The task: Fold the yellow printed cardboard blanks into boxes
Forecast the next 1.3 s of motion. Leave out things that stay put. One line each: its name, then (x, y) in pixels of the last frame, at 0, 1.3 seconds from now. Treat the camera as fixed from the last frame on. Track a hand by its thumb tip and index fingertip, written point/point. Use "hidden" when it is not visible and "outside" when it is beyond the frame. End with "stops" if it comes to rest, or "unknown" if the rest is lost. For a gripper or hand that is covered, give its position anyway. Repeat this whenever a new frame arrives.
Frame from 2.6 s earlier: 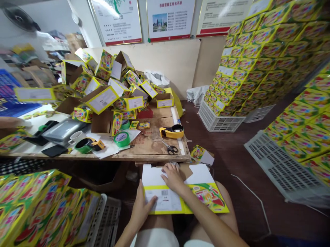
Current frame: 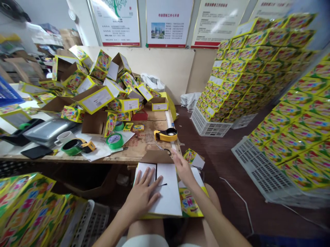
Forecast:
yellow printed cardboard box: (157, 187) (116, 91)
left hand: (159, 194)/(163, 177) (123, 98)/(93, 63)
right hand: (173, 157)/(168, 156) (193, 180)/(190, 178)

